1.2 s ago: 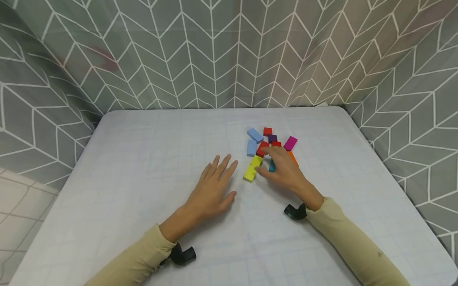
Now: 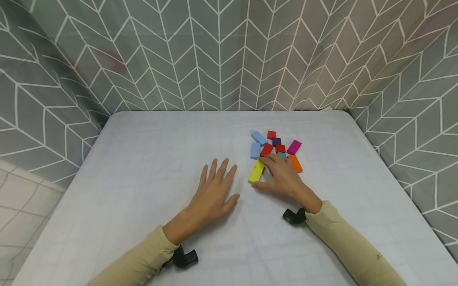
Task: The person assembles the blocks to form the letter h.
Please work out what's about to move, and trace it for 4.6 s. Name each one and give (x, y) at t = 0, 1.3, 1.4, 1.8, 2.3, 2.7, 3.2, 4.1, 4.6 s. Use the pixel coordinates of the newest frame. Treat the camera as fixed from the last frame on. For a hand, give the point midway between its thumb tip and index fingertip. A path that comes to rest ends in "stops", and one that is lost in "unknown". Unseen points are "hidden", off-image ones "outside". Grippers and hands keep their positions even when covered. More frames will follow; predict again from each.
long yellow block: (257, 171) (242, 184) (241, 185) (237, 191) (235, 197) stops
long teal block: (282, 156) (282, 156) (282, 156) (282, 156) (282, 156) (282, 156) (282, 156) (282, 156) (283, 167)
left hand: (235, 183) (220, 185) (221, 185) (217, 186) (222, 192) (224, 195) (228, 199) (235, 211) (235, 210)
right hand: (255, 174) (241, 187) (239, 189) (235, 196) (232, 202) (233, 204) (238, 199) (273, 169) (277, 168)

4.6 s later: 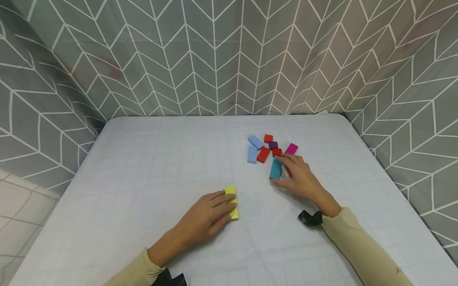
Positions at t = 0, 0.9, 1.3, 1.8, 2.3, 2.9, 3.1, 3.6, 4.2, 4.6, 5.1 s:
long teal block: (276, 168) (276, 169) (276, 168) (274, 165) (265, 163) (251, 164) (247, 167) (239, 169) (233, 172) (229, 174) (229, 175)
right hand: (273, 172) (275, 173) (275, 171) (274, 169) (263, 167) (249, 169) (245, 170) (236, 173) (230, 176) (227, 177) (226, 179)

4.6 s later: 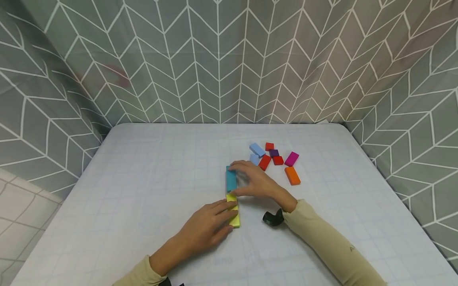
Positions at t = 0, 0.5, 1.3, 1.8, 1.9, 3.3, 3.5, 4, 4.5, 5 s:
right hand: (229, 183) (228, 185) (229, 184) (229, 183) (229, 183) (253, 165) stops

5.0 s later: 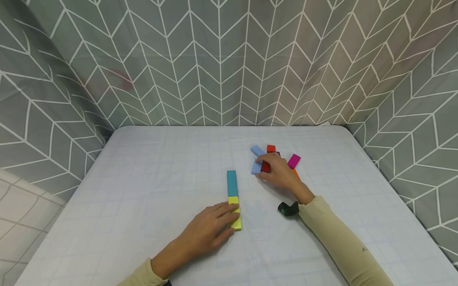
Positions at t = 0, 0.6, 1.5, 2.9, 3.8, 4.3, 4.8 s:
light blue block: (256, 167) (256, 163) (245, 159) (232, 160) (231, 163) stops
right hand: (256, 169) (255, 166) (244, 162) (229, 163) stops

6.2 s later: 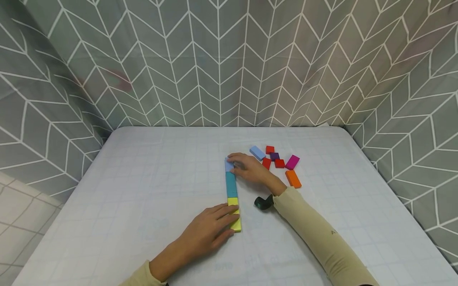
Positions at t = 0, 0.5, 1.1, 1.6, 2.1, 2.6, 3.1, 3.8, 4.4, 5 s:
light blue block: (258, 153) (258, 153) (257, 155) (257, 156) (253, 153) (244, 151) (234, 149) (227, 152) stops
right hand: (227, 167) (235, 160) (254, 155) (253, 156) (250, 154) (240, 152) (230, 151) (224, 151) stops

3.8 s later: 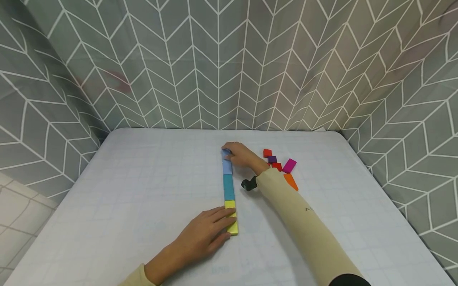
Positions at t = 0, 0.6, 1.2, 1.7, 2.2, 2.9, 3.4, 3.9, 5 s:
right hand: (222, 153) (223, 153) (223, 153) (223, 154) (235, 149) (251, 157) (261, 161) (262, 170) (262, 175)

